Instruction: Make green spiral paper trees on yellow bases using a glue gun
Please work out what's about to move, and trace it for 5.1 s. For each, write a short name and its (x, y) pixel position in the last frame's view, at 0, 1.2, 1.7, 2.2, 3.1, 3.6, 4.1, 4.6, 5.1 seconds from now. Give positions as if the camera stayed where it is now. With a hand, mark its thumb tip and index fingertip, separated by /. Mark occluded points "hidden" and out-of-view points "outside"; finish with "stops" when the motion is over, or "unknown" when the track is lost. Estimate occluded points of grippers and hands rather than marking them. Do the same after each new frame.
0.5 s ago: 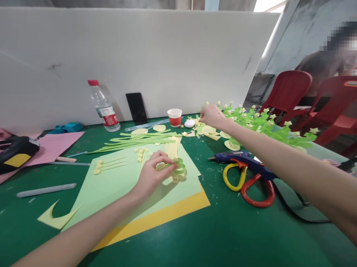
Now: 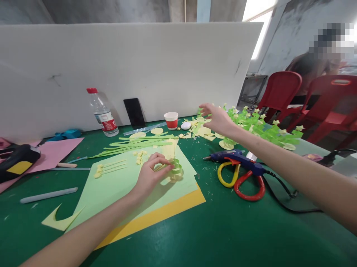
blue hot glue gun: (234, 159) (234, 159) (234, 159) (234, 159) (234, 159) (225, 151) (208, 144) (206, 145) (205, 147)

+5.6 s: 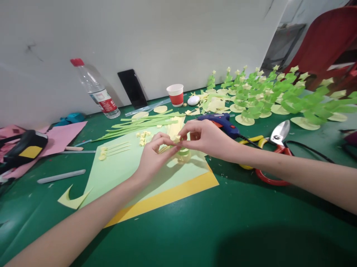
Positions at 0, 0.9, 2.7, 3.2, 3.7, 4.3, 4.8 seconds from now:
green spiral paper tree with star and yellow base: (183, 151) (182, 147) hidden hidden hidden (194, 141) (190, 141)
left hand: (180, 145)/(179, 151) (178, 143)/(172, 135) unknown

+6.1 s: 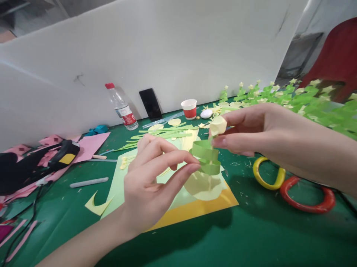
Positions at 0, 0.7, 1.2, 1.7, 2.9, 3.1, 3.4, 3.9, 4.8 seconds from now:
green spiral paper tree with star and yellow base: (207, 159) (206, 156) (208, 154) (210, 157) (207, 159) (203, 166) (202, 167) (202, 175) (216, 164)
left hand: (193, 160)/(198, 168) (194, 169)/(202, 178) (191, 158)/(195, 158) (197, 173)/(210, 184) (191, 160)/(198, 164) (193, 162)/(199, 161) (196, 160)/(202, 161) (199, 164)/(201, 173) (168, 130)/(170, 135)
right hand: (208, 145)/(220, 157) (211, 144)/(218, 153) (213, 145)/(217, 152) (209, 148)/(217, 152) (206, 147)/(220, 152) (204, 155)/(211, 159) (202, 158)/(209, 162) (202, 164)/(208, 171) (212, 154)/(220, 159)

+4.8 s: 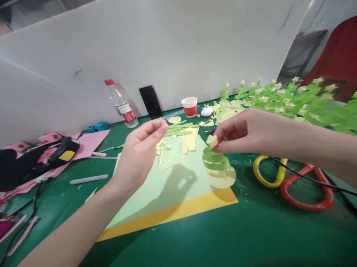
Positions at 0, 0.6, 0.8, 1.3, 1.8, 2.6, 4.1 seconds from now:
green spiral paper tree with star and yellow base: (217, 162) (227, 141) (226, 142) (222, 142) (215, 152) (231, 134) (245, 113)
left hand: (168, 127)/(171, 132) (187, 150)/(182, 150) (190, 149)/(191, 150) (201, 156)/(201, 159) (208, 164)/(211, 169) (194, 149)/(195, 162) (214, 133)/(216, 133)
right hand: (213, 152)/(221, 157) (221, 134)/(228, 135) (221, 133)/(229, 135) (220, 131)/(240, 134) (211, 141)/(231, 143) (229, 119)/(242, 128) (242, 102)/(248, 105)

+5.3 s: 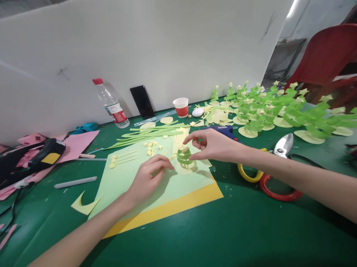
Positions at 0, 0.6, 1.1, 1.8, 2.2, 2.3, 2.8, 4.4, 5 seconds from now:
green spiral paper tree with star and yellow base: (185, 159) (185, 159) (187, 152) (186, 159) (187, 158) (187, 158) (187, 158) (187, 158) (188, 90)
right hand: (188, 159)/(184, 148) (189, 156)/(185, 147) (185, 149)/(189, 149) (185, 156)/(190, 156) (187, 157)/(186, 151) (188, 158)/(185, 149) (191, 152)/(187, 148) unknown

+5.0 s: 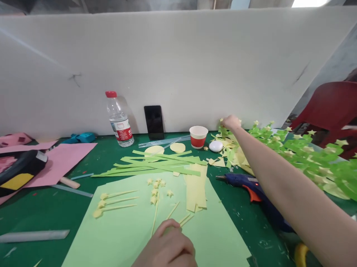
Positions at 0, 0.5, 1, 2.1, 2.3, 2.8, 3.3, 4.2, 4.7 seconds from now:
yellow paper stick with star tip: (114, 208) (114, 208) (114, 208) (114, 208) (114, 208) (132, 213) outside hidden hidden
green paper strip: hidden hidden hidden hidden hidden hidden (173, 184) (235, 127) hidden

